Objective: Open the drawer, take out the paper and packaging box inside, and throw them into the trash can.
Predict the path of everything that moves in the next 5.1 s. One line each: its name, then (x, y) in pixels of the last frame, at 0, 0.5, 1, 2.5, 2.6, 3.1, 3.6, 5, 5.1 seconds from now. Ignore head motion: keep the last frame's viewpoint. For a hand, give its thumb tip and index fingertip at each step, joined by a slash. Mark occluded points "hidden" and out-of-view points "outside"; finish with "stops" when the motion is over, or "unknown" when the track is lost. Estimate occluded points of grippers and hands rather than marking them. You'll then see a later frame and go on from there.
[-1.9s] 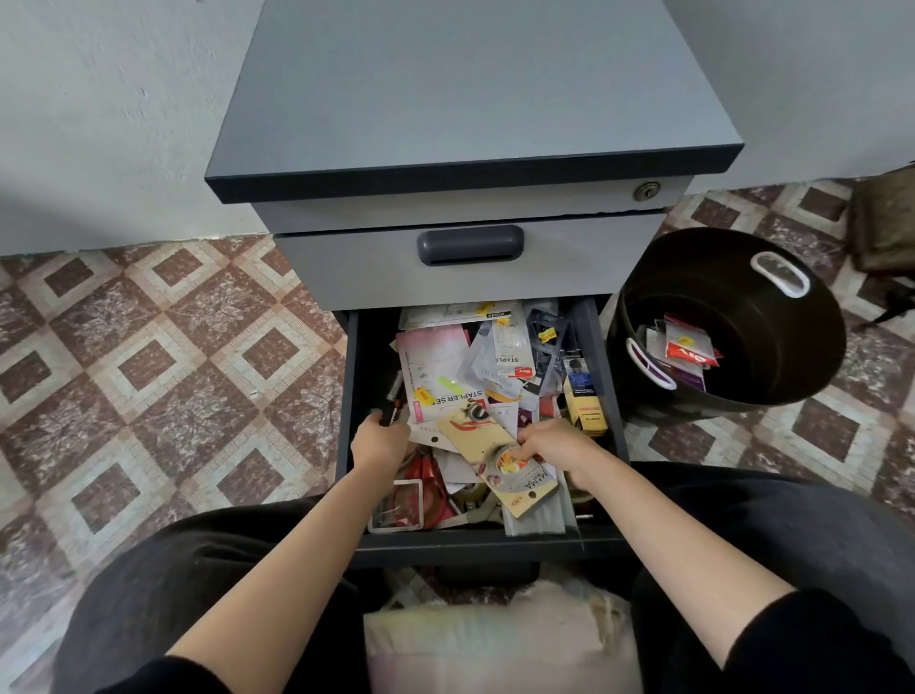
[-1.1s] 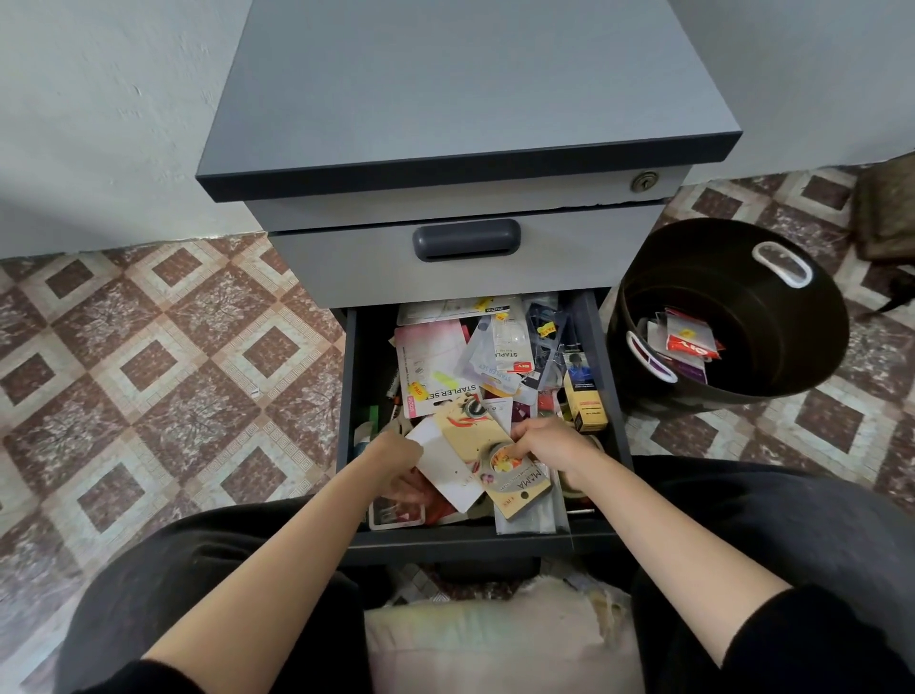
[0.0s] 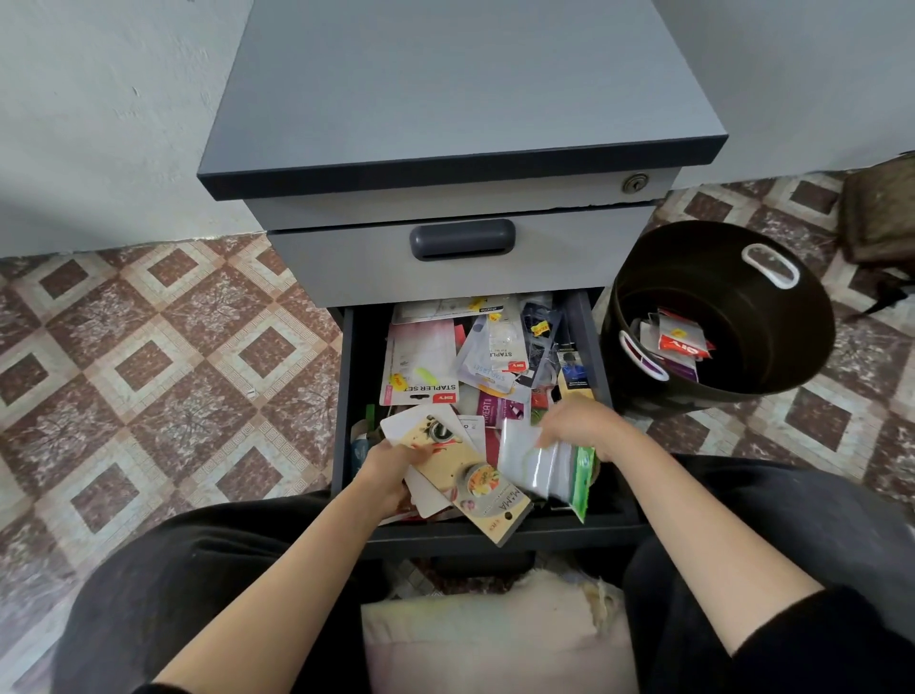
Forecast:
beige printed packaging card: (465, 475) (527, 499) (539, 507) (764, 369) (769, 363) hidden hidden hidden hidden
white paper card: (422, 479) (454, 487) hidden hidden hidden hidden hidden hidden hidden
clear bag with green header: (546, 467) (479, 450) (483, 456) (680, 304) (692, 303) (704, 333) (717, 363) stops
narrow white staples blister pack: (502, 348) (502, 348) (502, 348) (502, 348) (502, 348) (502, 348) (502, 348) (499, 361) (498, 368)
pink stapler set package: (422, 365) (422, 365) (422, 365) (422, 365) (422, 365) (422, 365) (422, 365) (421, 383) (419, 388)
left hand: (431, 453)/(425, 438) (438, 435)/(455, 431) (472, 449)/(465, 427) (731, 298)/(709, 281) (737, 278)/(688, 262) (642, 334)/(608, 305) (465, 399)/(455, 380) (439, 436)/(427, 383) (437, 447)/(428, 391)
right hand: (537, 445)/(537, 435) (494, 429)/(493, 423) (477, 435)/(509, 384) (796, 310)/(788, 298) (808, 298)/(824, 283) (778, 340)/(762, 341) (576, 370)/(566, 368) (491, 430)/(479, 389) (492, 441)/(479, 398)

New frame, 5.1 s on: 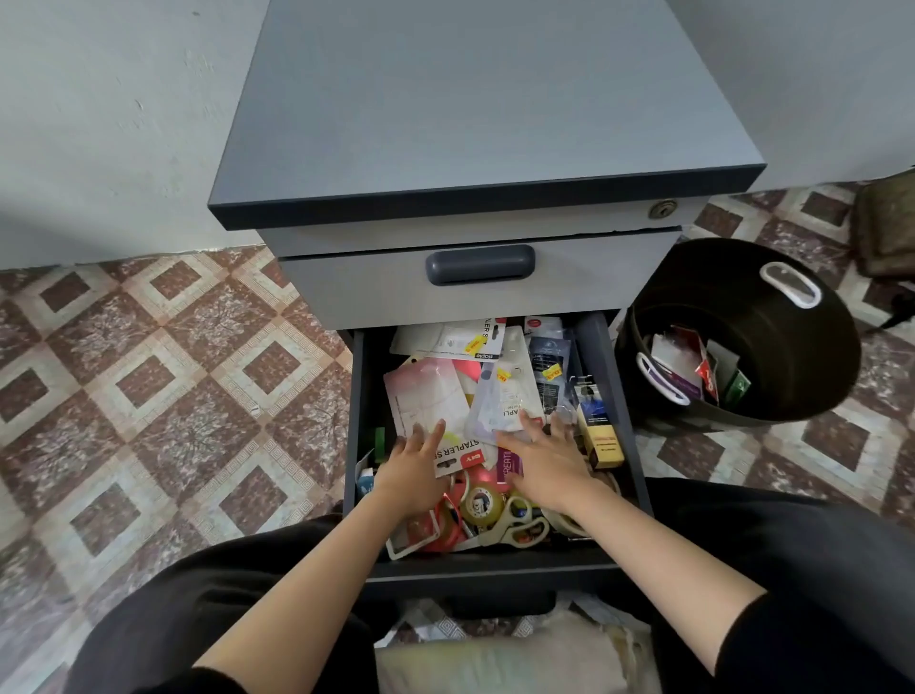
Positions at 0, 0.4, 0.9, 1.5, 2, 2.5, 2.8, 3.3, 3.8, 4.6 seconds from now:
narrow white staples blister pack: (512, 391) (510, 401) (510, 402) (505, 390) (508, 389) (508, 393) (513, 404) (501, 439) (508, 451) (532, 427)
dark blue blister pack: (550, 369) (550, 369) (547, 374) (552, 379) (543, 376) (545, 387) (545, 395) (544, 450) (555, 465) (590, 425)
pink stapler set package: (430, 411) (431, 431) (422, 419) stops
left hand: (450, 475)/(440, 415) (447, 464)/(444, 434) (474, 391)/(468, 376) (503, 407)/(489, 387) (488, 392)/(480, 380) (510, 381)/(488, 388) (513, 402)/(500, 404) (504, 441)/(487, 445) (509, 470)/(509, 464) (565, 467)/(532, 411)
right hand: (507, 468)/(493, 422) (502, 460)/(495, 431) (546, 396)/(571, 374) (544, 414)/(578, 374) (519, 390)/(542, 354) (518, 392)/(533, 368) (527, 408)/(537, 376) (534, 427)/(550, 425) (532, 432)/(543, 430) (563, 440)/(567, 429)

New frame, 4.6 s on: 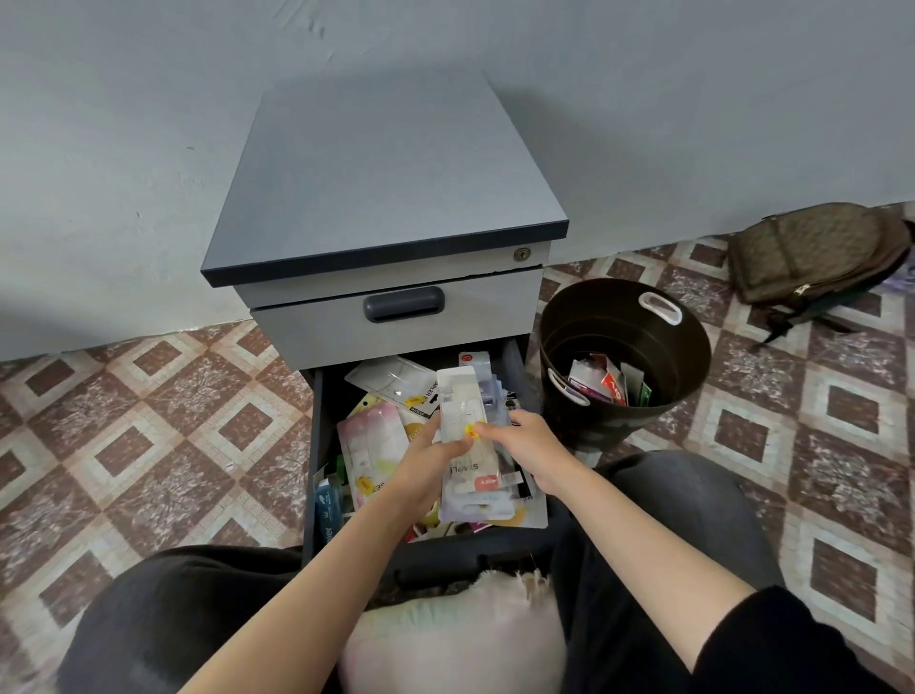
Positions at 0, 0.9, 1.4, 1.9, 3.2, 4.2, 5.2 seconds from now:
narrow white staples blister pack: (467, 436) (592, 338) (604, 334) (596, 374) stops
dark blue blister pack: (497, 415) (655, 317) (654, 306) hidden hidden hidden hidden
pink stapler set package: (375, 449) (375, 449) (375, 449) (375, 449) (377, 451) (384, 453) (394, 443)
yellow and blue small box: (517, 420) (517, 420) (517, 420) (517, 420) (507, 408) (477, 421) (446, 463)
purple Kreati packet: (482, 493) (482, 493) (482, 493) (482, 493) (482, 493) (482, 493) (449, 506)
left hand: (474, 442)/(453, 409) (624, 335)/(619, 328) (631, 315)/(592, 299) (577, 341)/(553, 315) (432, 464)/(429, 461) (371, 444)/(372, 435) (403, 434)/(373, 437)
right hand: (471, 421)/(479, 419) (639, 315)/(631, 321) (648, 302)/(664, 291) (639, 336)/(638, 331) (483, 447)/(499, 412) (481, 453)/(492, 414) (429, 491)/(463, 444)

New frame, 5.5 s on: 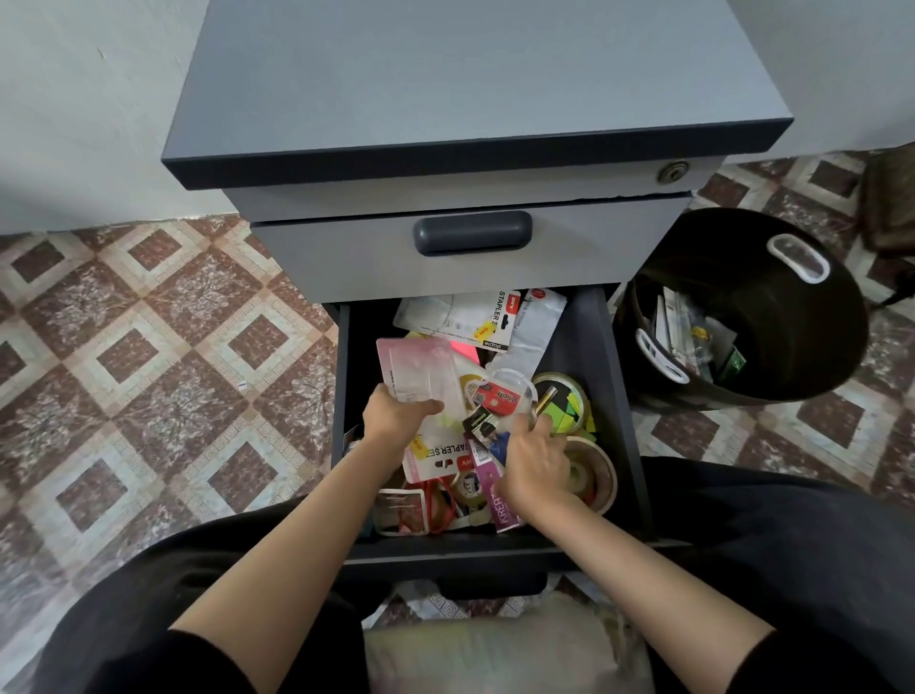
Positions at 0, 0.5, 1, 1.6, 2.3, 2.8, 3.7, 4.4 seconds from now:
pink stapler set package: (426, 403) (428, 418) (442, 413) (435, 427) (497, 388) (654, 362) (699, 333) (699, 333)
yellow and blue small box: (490, 436) (510, 402) (462, 423) (448, 435) (485, 403) (631, 358) (644, 310) (644, 310)
purple Kreati packet: (499, 494) (478, 418) (454, 484) (425, 472) (466, 445) (624, 403) (718, 309) (718, 309)
left hand: (440, 405)/(407, 393) (447, 417)/(420, 404) (481, 418)/(452, 412) (441, 418)/(421, 414) (490, 381)/(486, 383) (701, 319)/(677, 354) (671, 303)/(617, 285) (438, 403)/(422, 391)
right hand: (504, 468)/(520, 412) (470, 418)/(500, 385) (446, 474)/(482, 406) (526, 412)/(535, 419) (530, 361)/(505, 378) (714, 335)/(702, 362) (796, 340)/(787, 354) (541, 385)/(540, 395)

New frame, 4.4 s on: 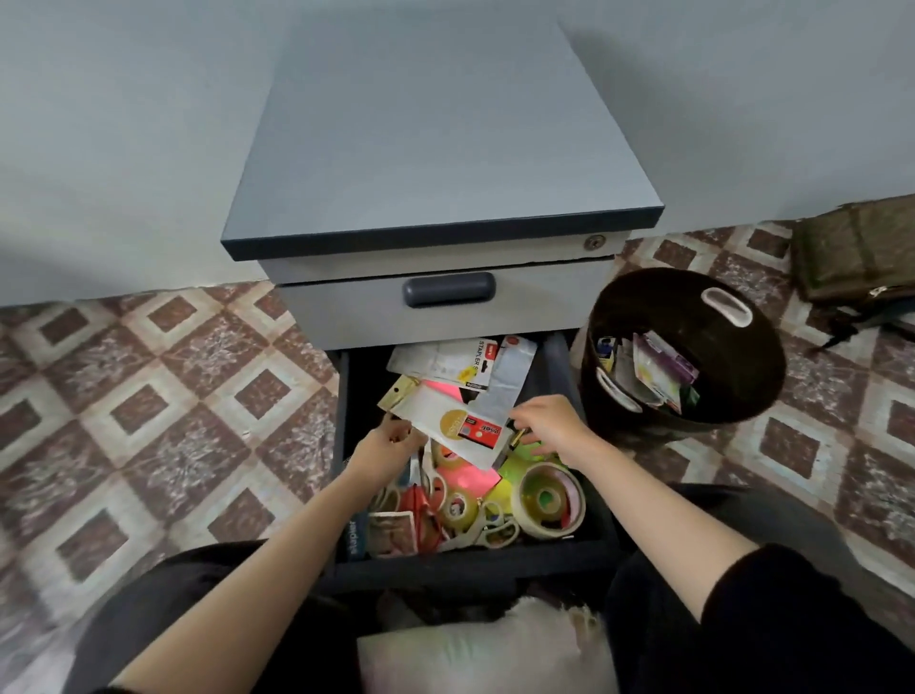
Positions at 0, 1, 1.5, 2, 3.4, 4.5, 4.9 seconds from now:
white stapler set package: (445, 361) (446, 365) (446, 367) (445, 391) (450, 419) (457, 421) (484, 420)
long clear sleeve with red label: (497, 391) (498, 389) (499, 389) (504, 390) (495, 418) (490, 464) (507, 481)
left hand: (423, 430)/(411, 423) (467, 402)/(462, 369) (467, 402)/(464, 371) (478, 429)/(470, 397) (467, 423)/(462, 402) (463, 424)/(456, 424) (484, 431)/(481, 419)
right hand: (511, 413)/(511, 423) (490, 421)/(511, 419) (493, 434)/(500, 430) (510, 431)/(503, 428) (494, 434)/(490, 419) (525, 479)/(504, 468) (541, 391)/(520, 415)

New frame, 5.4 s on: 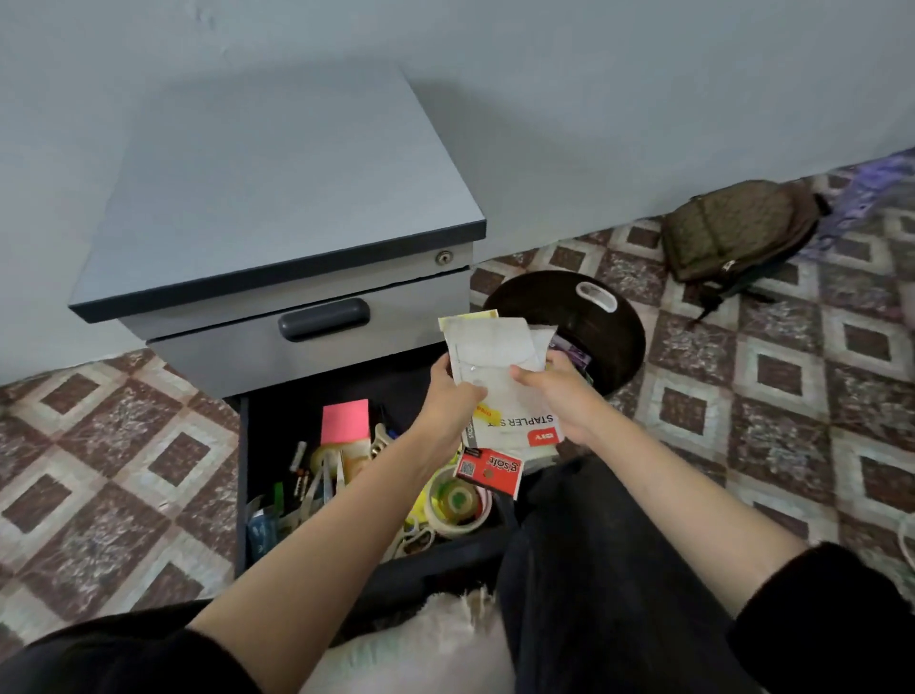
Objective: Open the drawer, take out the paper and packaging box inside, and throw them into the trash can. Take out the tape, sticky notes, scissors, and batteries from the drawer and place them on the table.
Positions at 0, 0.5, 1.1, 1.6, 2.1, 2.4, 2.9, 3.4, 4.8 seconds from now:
white stapler set package: (503, 384) (537, 338) (544, 359) stops
long clear sleeve with red label: (497, 455) (538, 393) (552, 384) hidden hidden hidden hidden hidden hidden
small clear plastic box: (312, 560) (312, 560) (312, 560) (312, 560) (312, 560) (312, 560) (308, 566) (354, 499) (374, 435)
blue stapler box: (262, 531) (262, 531) (262, 531) (262, 531) (262, 531) (262, 531) (275, 570) (277, 565) (386, 460)
left hand: (489, 391)/(471, 351) (525, 343)/(530, 315) (520, 342)/(501, 302) (386, 393)/(382, 364) (237, 491)/(250, 466) (254, 494)/(262, 465) (266, 530)/(288, 511) (268, 537)/(283, 508) (362, 428)/(366, 457)
right hand: (508, 366)/(523, 353) (571, 334)/(560, 319) (579, 330)/(600, 318) (484, 354)/(480, 355) (359, 443)/(352, 445) (335, 482)/(324, 483) (318, 553)/(317, 550) (374, 492)/(370, 488) (377, 436)/(381, 437)

